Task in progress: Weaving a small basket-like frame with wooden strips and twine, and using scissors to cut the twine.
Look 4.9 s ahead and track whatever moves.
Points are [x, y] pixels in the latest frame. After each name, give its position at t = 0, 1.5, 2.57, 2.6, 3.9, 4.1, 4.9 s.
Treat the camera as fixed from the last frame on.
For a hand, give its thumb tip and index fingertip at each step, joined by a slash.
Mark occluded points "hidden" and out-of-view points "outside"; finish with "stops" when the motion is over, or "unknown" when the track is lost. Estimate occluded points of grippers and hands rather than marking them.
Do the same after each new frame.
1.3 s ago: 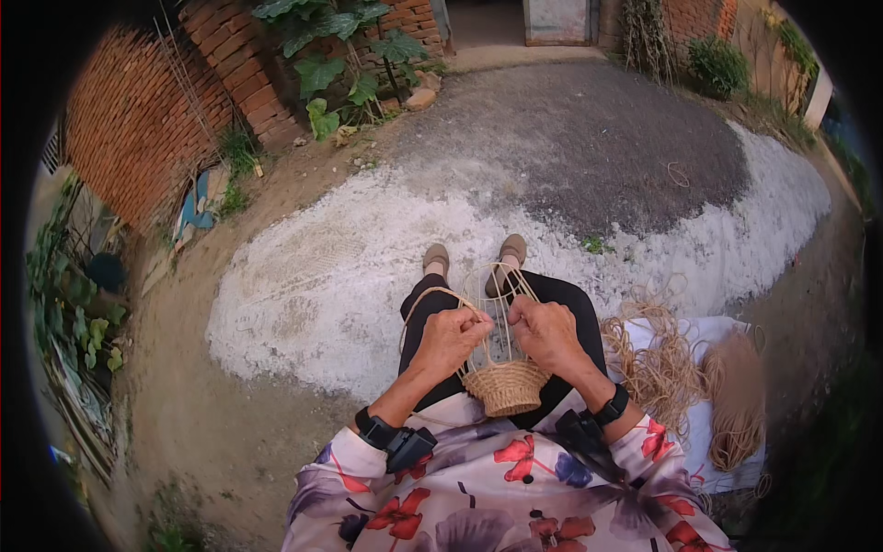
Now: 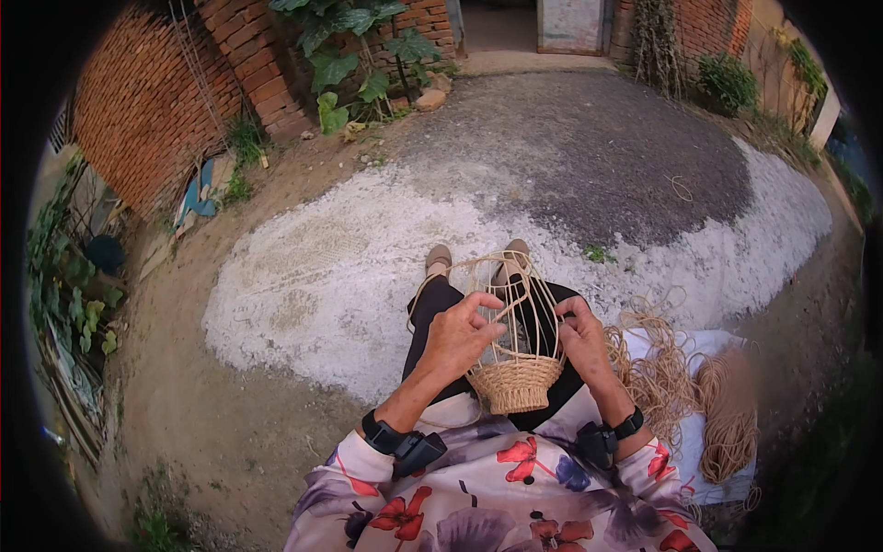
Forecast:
small woven basket frame: [515, 342] [562, 309] [540, 321] [539, 321] [514, 341] stops
tan weaving twine strand: [455, 269] [438, 377] [486, 325] [486, 323] [476, 333] [470, 336] [491, 317]
left hand: [492, 328]/[490, 312] [316, 361]/[315, 363] [453, 312]/[467, 309] [457, 309]/[469, 306] [476, 346]/[475, 337] [446, 356]/[446, 355] [490, 331]/[490, 317]
right hand: [562, 328]/[559, 315] [594, 306]/[591, 304] [587, 310]/[579, 313] [587, 309]/[579, 313] [539, 314]/[554, 280] [540, 316]/[553, 279] [548, 314]/[557, 280]

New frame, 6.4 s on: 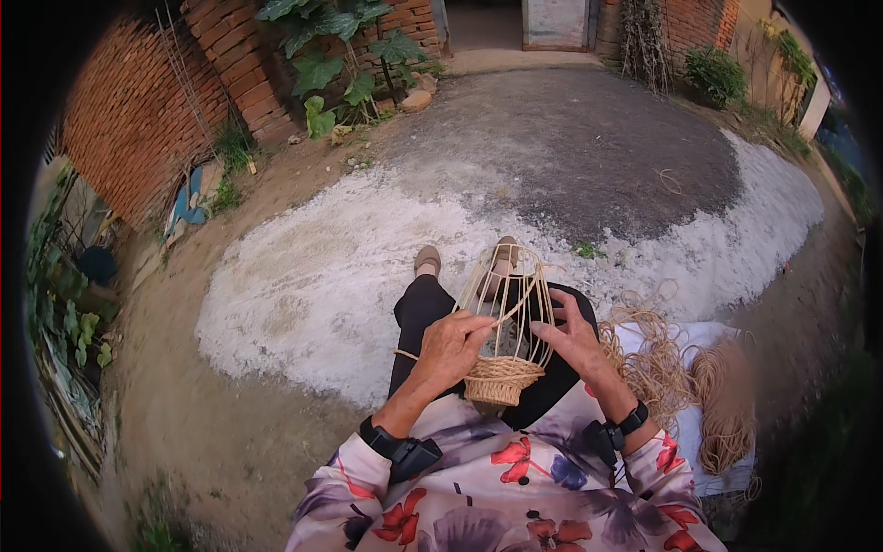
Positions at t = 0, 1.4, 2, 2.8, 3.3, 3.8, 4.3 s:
tan weaving twine strand: [508, 313] [446, 336] [474, 300] [515, 309] [460, 316] [450, 296] [472, 300]
left hand: [486, 330]/[489, 322] [414, 353]/[433, 357] [476, 336]/[481, 336] [497, 329]/[503, 315] [431, 347]/[442, 332] [463, 316]/[468, 313] [470, 329]/[466, 306]
right hand: [539, 323]/[558, 292] [544, 320]/[552, 288] [548, 317]/[552, 294] [528, 292]/[545, 273] [529, 294]/[548, 275] [536, 296]/[551, 287] [542, 291]/[552, 286]

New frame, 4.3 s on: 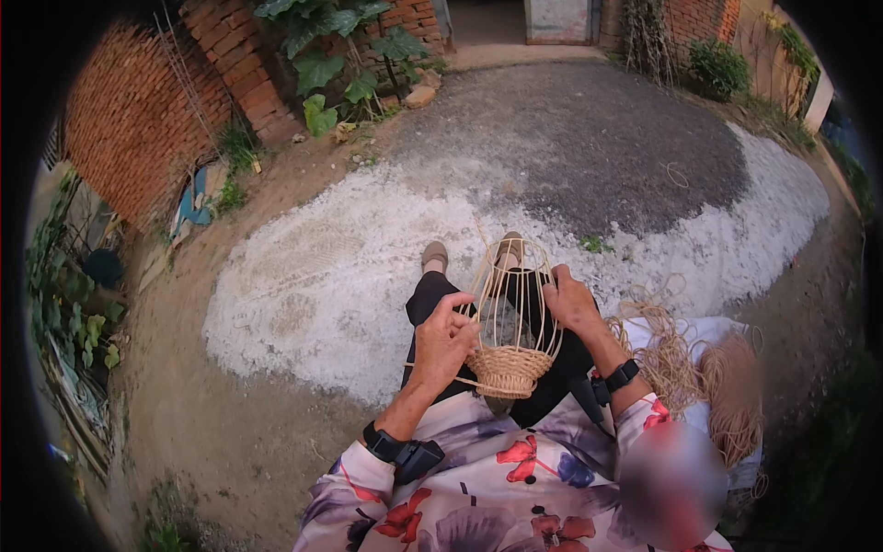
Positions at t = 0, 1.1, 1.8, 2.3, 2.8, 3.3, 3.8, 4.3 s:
tan weaving twine strand: [477, 297] [487, 281] [494, 291] [442, 299] [476, 321] [432, 315] [434, 333] [448, 336]
left hand: [475, 326]/[471, 303] [485, 314]/[492, 312] [496, 326]/[501, 298] [457, 330]/[470, 327] [474, 334]/[479, 330] [461, 327]/[464, 317] [447, 332]/[450, 341] [463, 333]/[472, 345]
right hand: [548, 286]/[558, 281] [571, 284]/[571, 278] [533, 300]/[546, 271] [532, 300]/[546, 269] [542, 303]/[547, 273] [549, 304]/[559, 276] [564, 297]/[563, 277] [560, 299]/[561, 280]

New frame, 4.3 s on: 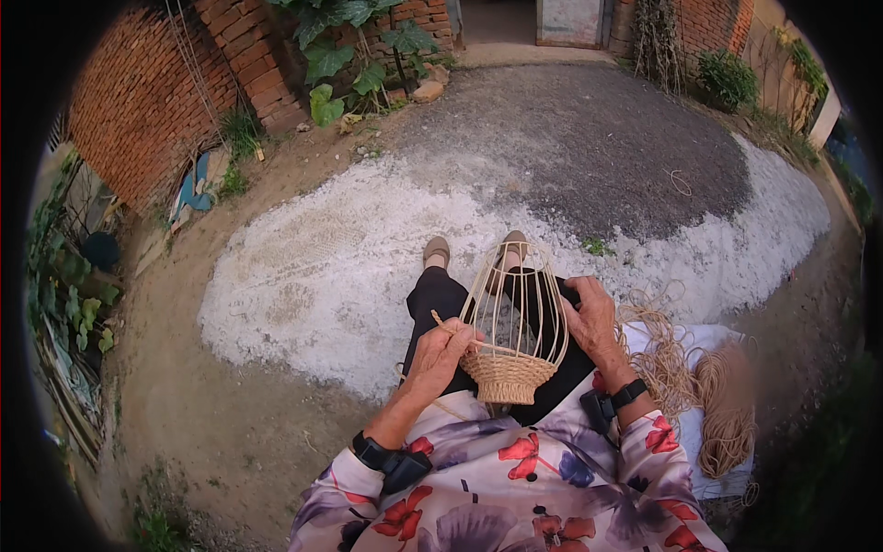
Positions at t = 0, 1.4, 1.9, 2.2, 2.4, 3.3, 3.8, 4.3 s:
small woven basket frame: [512, 327] [512, 341] [511, 343] [514, 331] [513, 333] [531, 318] [518, 331] [519, 332]
tan weaving twine strand: [453, 333] [450, 360] [444, 412] [444, 412] [444, 412] [415, 392] [449, 295] [459, 281]
left hand: [468, 330]/[476, 342] [470, 348]/[473, 338] [454, 333]/[450, 308] [471, 338]/[468, 327] [501, 366]/[491, 357] [476, 390]/[475, 363] [494, 322]/[504, 321] [501, 334]/[502, 314]
right hand: [564, 300]/[566, 282] [539, 308]/[548, 288] [545, 305]/[553, 289] [558, 296]/[557, 288] [561, 286]/[571, 277] [570, 290]/[583, 274] [547, 307]/[561, 291] [544, 310]/[557, 293]

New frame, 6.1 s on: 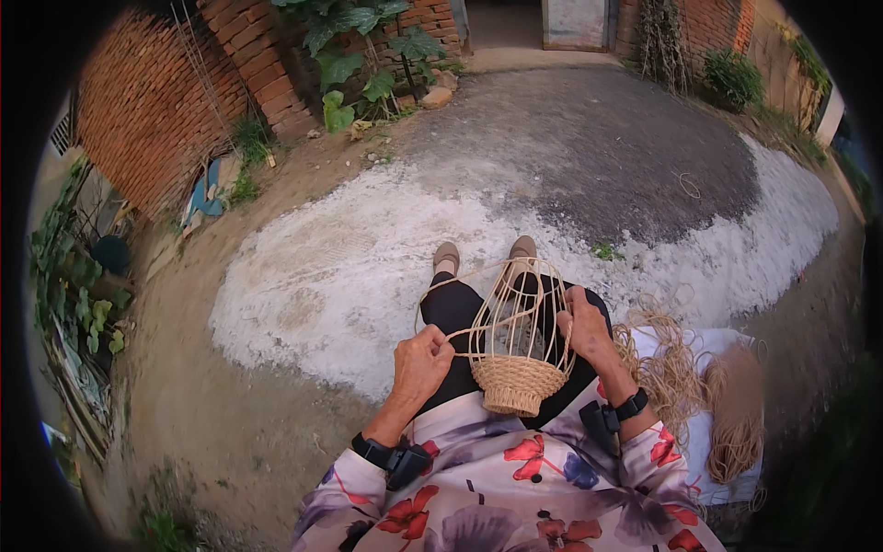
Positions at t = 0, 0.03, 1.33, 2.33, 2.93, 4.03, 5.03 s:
tan weaving twine strand: [455, 330] [453, 331] [416, 332] [466, 347] [402, 277] [459, 299] [498, 321]
left hand: [443, 346]/[440, 345] [442, 346]/[439, 345] [365, 346]/[357, 343] [449, 349]/[449, 339] [482, 344]/[492, 337] [482, 322]/[484, 320] [469, 333]/[479, 331]

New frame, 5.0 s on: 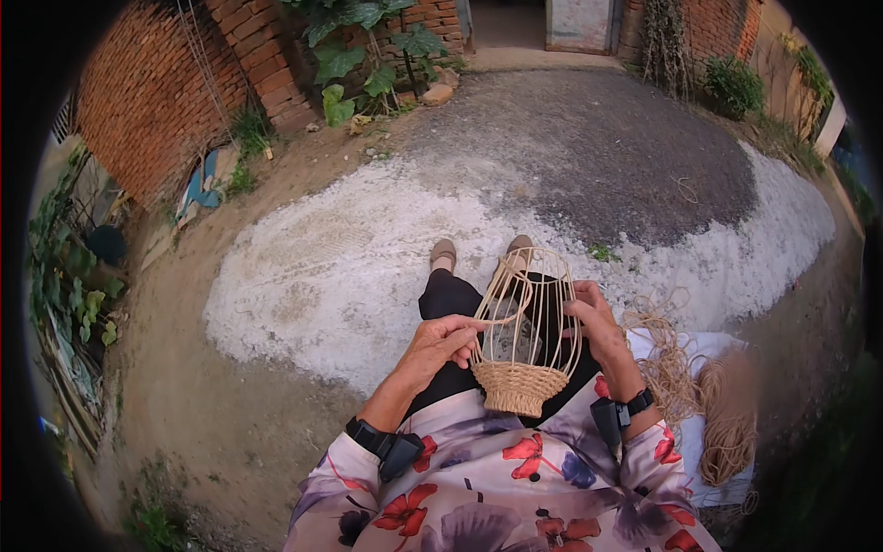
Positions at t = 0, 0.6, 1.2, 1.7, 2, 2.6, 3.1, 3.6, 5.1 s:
tan weaving twine strand: [499, 319] [501, 320] [509, 333] [506, 330] [449, 329] [419, 371] [442, 341] [456, 280] [463, 290]
left hand: [469, 330]/[479, 329] [475, 337]/[473, 317] [471, 338]/[468, 335] [466, 336]/[467, 331] [400, 345]/[402, 344] [341, 357]/[368, 369] [463, 334]/[465, 360] [505, 313]/[500, 317] [460, 327]/[467, 326]
right hand: [567, 305]/[569, 290] [569, 307]/[571, 292] [575, 303]/[584, 289] [549, 338]/[567, 290] [553, 329]/[570, 290] [555, 327]/[569, 292] [554, 329]/[567, 294] [555, 331]/[566, 296] [574, 320]/[573, 299]

